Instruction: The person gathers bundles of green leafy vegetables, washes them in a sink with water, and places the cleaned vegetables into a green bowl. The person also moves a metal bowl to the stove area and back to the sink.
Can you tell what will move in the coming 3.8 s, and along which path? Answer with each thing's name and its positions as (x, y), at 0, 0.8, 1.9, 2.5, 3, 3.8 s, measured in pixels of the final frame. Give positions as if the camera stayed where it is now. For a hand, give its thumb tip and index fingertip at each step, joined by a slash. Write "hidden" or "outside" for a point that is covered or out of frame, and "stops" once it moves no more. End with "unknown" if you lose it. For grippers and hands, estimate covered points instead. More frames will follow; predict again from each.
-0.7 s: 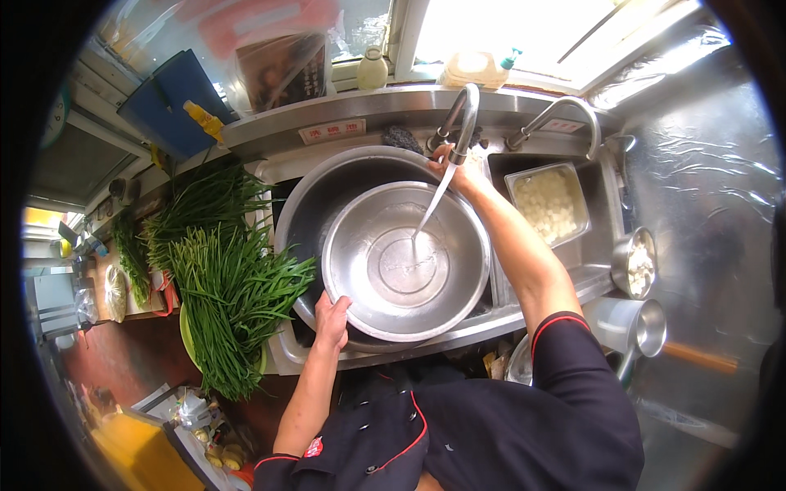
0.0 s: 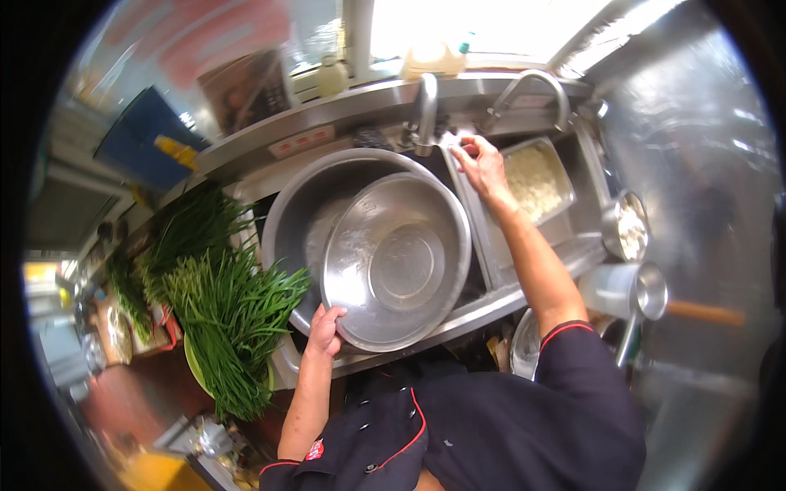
small shiny steel bowl: (395, 261) (514, 288) (524, 304) (524, 304) (524, 304) hidden
large gray metal basin: (350, 239) (350, 239) (350, 239) (350, 239) (365, 250) (359, 274)
bunch of long green chives: (233, 322) (233, 322) (233, 322) (215, 332) (230, 332) (230, 332)
left hand: (342, 311)/(341, 297) (436, 313)/(444, 299) (323, 331)/(301, 305) (246, 287)/(218, 277) (301, 337)/(283, 332) (280, 355)/(276, 357)
right hand: (451, 151)/(460, 142) (473, 367)/(493, 341) (459, 359)/(455, 356) (429, 327)/(432, 316) (442, 220)/(456, 196) (464, 208)/(479, 216)

